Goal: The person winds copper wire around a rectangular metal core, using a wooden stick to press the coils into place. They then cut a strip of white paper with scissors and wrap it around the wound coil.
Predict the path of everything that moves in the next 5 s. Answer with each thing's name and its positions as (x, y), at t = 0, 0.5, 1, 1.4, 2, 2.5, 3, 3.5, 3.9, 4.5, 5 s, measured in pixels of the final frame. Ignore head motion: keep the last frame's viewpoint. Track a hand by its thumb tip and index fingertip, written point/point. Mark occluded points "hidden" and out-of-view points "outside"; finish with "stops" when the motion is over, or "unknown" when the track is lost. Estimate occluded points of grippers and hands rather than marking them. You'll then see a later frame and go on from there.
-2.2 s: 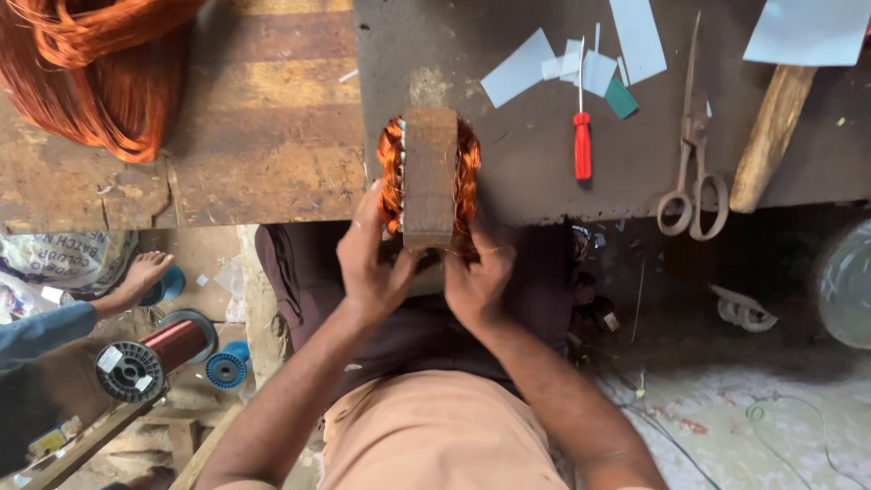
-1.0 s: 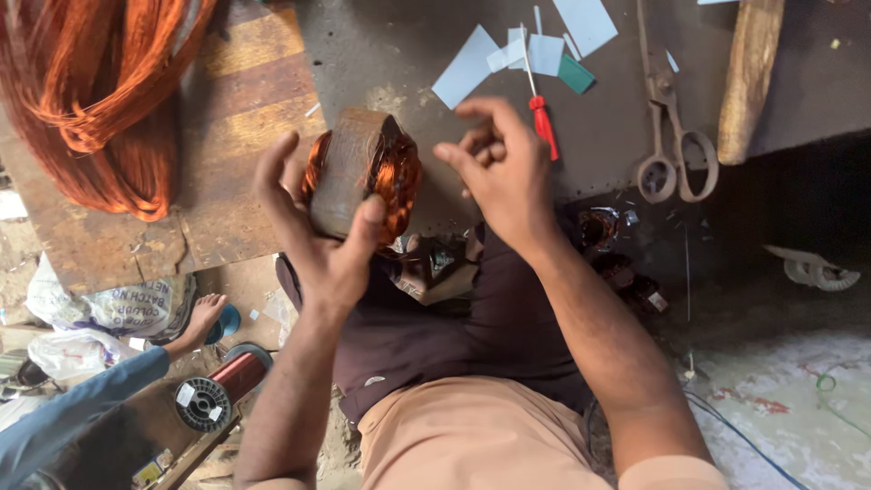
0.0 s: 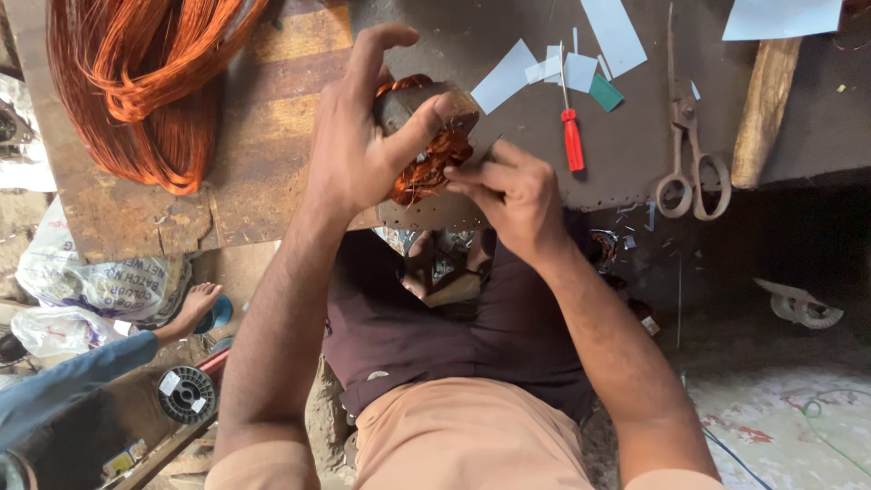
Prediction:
copper-wound metal stator core: (427, 139) (396, 142) (396, 160) (381, 144) (378, 148) (372, 158) (402, 136) (420, 144) (413, 142) (413, 155) (421, 148)
wooden stick: (765, 109) (765, 109) (849, 162) (449, 249) (439, 269) (538, 273) (667, 311) (514, 279) (494, 245) (497, 406) (430, 311)
left hand: (441, 105)/(405, 33) (414, 113)/(363, 27) (411, 117)/(378, 57) (408, 81)/(401, 66) (402, 89)/(401, 70) (383, 135)/(381, 59) (405, 32)/(402, 41) (437, 29)/(415, 28) (428, 27)/(410, 36) (418, 69)/(416, 63) (440, 38)/(421, 31)
right hand: (451, 186)/(448, 168) (506, 170)/(505, 160) (809, 214)/(865, 206) (469, 289)/(484, 270) (463, 311)/(485, 299) (514, 321)/(534, 280) (566, 374)/(578, 369) (467, 317)/(485, 283) (513, 296)/(530, 273) (471, 330)/(469, 319) (476, 295)/(470, 278)

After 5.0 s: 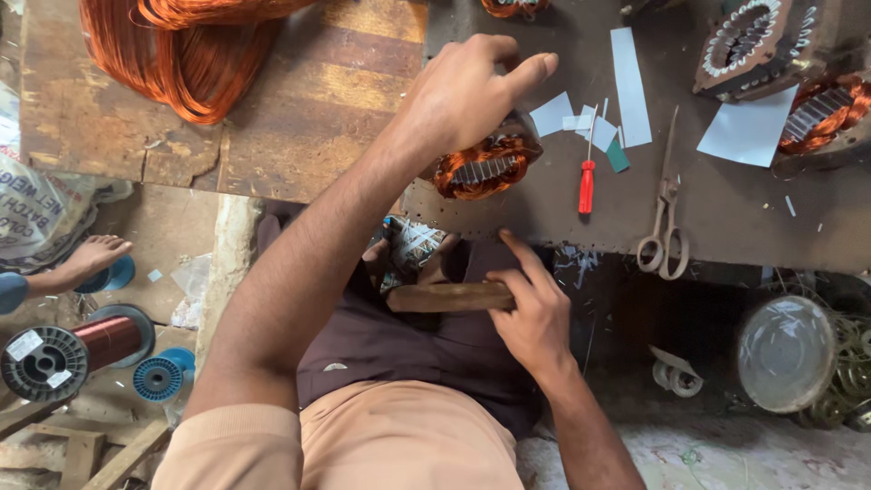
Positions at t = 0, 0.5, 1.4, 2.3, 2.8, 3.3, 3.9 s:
copper-wound metal stator core: (483, 150) (487, 143) (475, 154) (481, 137) (483, 137) (473, 149) (513, 157)
wooden stick: (453, 297) (567, 290) (601, 302) (724, 402) (499, 260) (616, 260) (583, 264)
left hand: (547, 63)/(510, 56) (556, 49)/(518, 50) (538, 88)/(517, 70) (544, 42)/(502, 41) (545, 40)/(510, 41) (558, 82)/(538, 70) (555, 129)/(533, 88)
right hand: (490, 293)/(492, 275) (496, 299)/(516, 294) (562, 344)/(576, 313) (597, 397)/(594, 342) (497, 315)/(513, 293) (579, 312)/(591, 292) (554, 317)/(559, 296)

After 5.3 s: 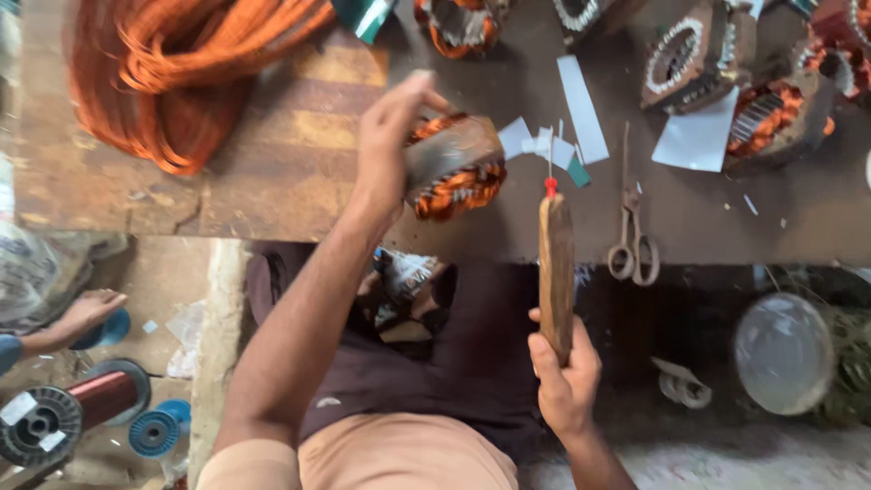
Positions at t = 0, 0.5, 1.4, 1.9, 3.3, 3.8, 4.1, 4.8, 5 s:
copper-wound metal stator core: (453, 165) (468, 144) (471, 145) (458, 168) (457, 157) (457, 158) (458, 158) (465, 154) (467, 158)
wooden stick: (555, 280) (515, 257) (519, 245) (612, 294) (531, 402) (421, 343) (423, 349) (394, 296) (402, 294)
left hand: (422, 75)/(440, 99) (520, 49)/(484, 63) (527, 47)/(488, 55) (468, 84)/(463, 93) (491, 75)/(466, 93) (488, 80)/(472, 94) (489, 76)/(471, 88) (490, 60)/(470, 81) (492, 65)/(470, 94)
right hand: (533, 330)/(535, 311) (513, 317)/(520, 305) (523, 302)/(532, 290) (572, 358)/(569, 322) (466, 318)/(490, 317) (438, 273)/(460, 279) (435, 268)/(459, 274) (432, 229)/(447, 230) (436, 222)/(448, 224)

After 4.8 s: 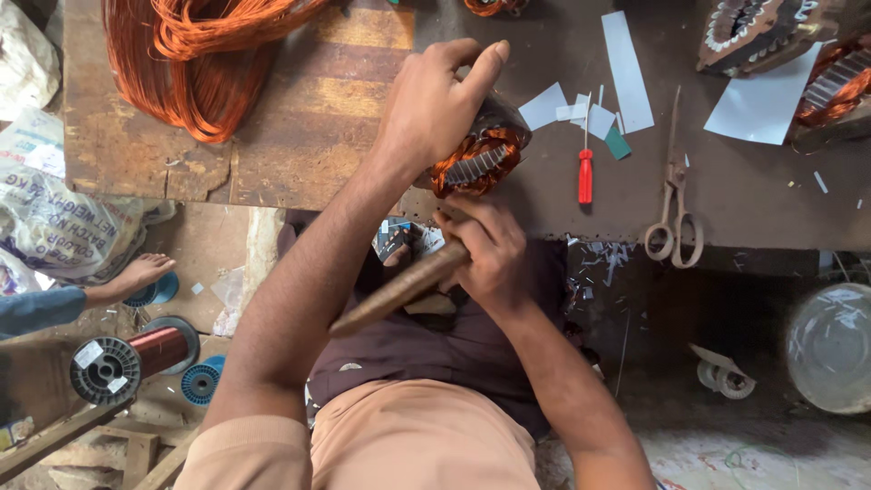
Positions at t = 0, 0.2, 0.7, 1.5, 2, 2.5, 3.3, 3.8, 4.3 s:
copper-wound metal stator core: (476, 147) (478, 151) (474, 151) (479, 157) (459, 189) (501, 180) (492, 169) (486, 166) (481, 169)
wooden stick: (401, 290) (409, 288) (455, 293) (523, 268) (641, 256) (603, 264) (639, 358) (611, 331) (527, 271)
left hand: (501, 48)/(484, 70) (503, 52)/(484, 83) (500, 55)/(483, 74) (529, 62)/(497, 74) (468, 99)/(459, 99) (504, 137)/(494, 110) (565, 62)/(517, 86) (536, 53)/(499, 74) (532, 53)/(490, 60)
right hand: (442, 224)/(457, 225) (446, 217)/(457, 219) (463, 301)/(474, 287) (515, 310)/(538, 288) (608, 303)/(645, 282) (572, 312)/(597, 288) (511, 340)/(522, 324) (547, 370)/(554, 340) (527, 316)/(547, 296)

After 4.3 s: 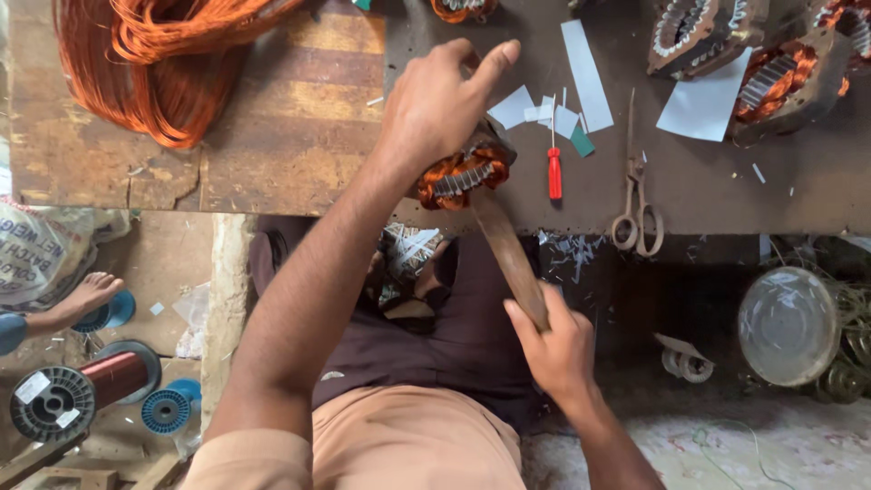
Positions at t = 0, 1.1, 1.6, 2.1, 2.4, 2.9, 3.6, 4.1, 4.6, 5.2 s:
copper-wound metal stator core: (464, 163) (450, 135) (431, 141) (437, 148) (436, 153) (432, 155) (434, 165) (435, 165) (432, 163) (448, 173)
wooden stick: (510, 261) (678, 168) (657, 144) stops
left hand: (511, 50)/(469, 59) (440, 81)/(435, 77) (423, 202)/(427, 163) (418, 205)/(426, 176) (418, 218)/(425, 175) (417, 209)/(424, 180) (419, 230)/(419, 192) (426, 222)/(421, 200) (413, 256)/(438, 188) (427, 227)/(432, 195)
right hand: (511, 305)/(529, 286) (664, 198)/(693, 193) (476, 208)/(491, 165) (437, 204)/(443, 176) (436, 217)/(447, 178) (426, 231)/(434, 178) (427, 232)/(439, 191) (435, 215)/(437, 193) (481, 194)/(452, 172) (433, 227)/(449, 202)

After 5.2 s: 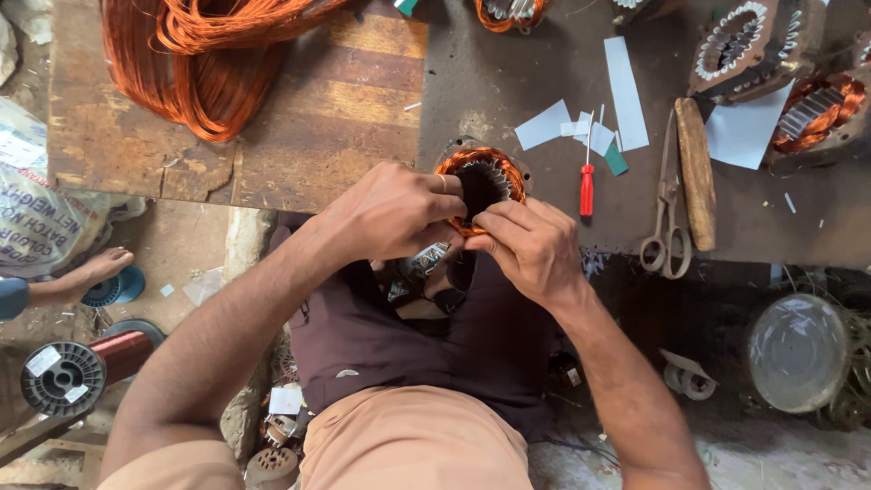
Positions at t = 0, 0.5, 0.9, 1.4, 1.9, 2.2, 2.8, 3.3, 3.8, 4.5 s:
left hand: (457, 243)/(463, 211) (452, 243)/(452, 211) (460, 248)/(459, 216) (442, 227)/(458, 202) (461, 249)/(466, 216) (449, 269)/(466, 211) (454, 242)/(460, 225) (436, 219)/(457, 211) (467, 191)/(441, 162) (441, 147)/(436, 146)
right hand: (463, 244)/(481, 219) (454, 234)/(473, 217) (471, 239)/(473, 214) (511, 238)/(480, 211) (468, 243)/(481, 220) (457, 261)/(484, 223) (487, 246)/(487, 224) (506, 252)/(501, 224) (523, 184)/(534, 175) (561, 178)/(562, 170)

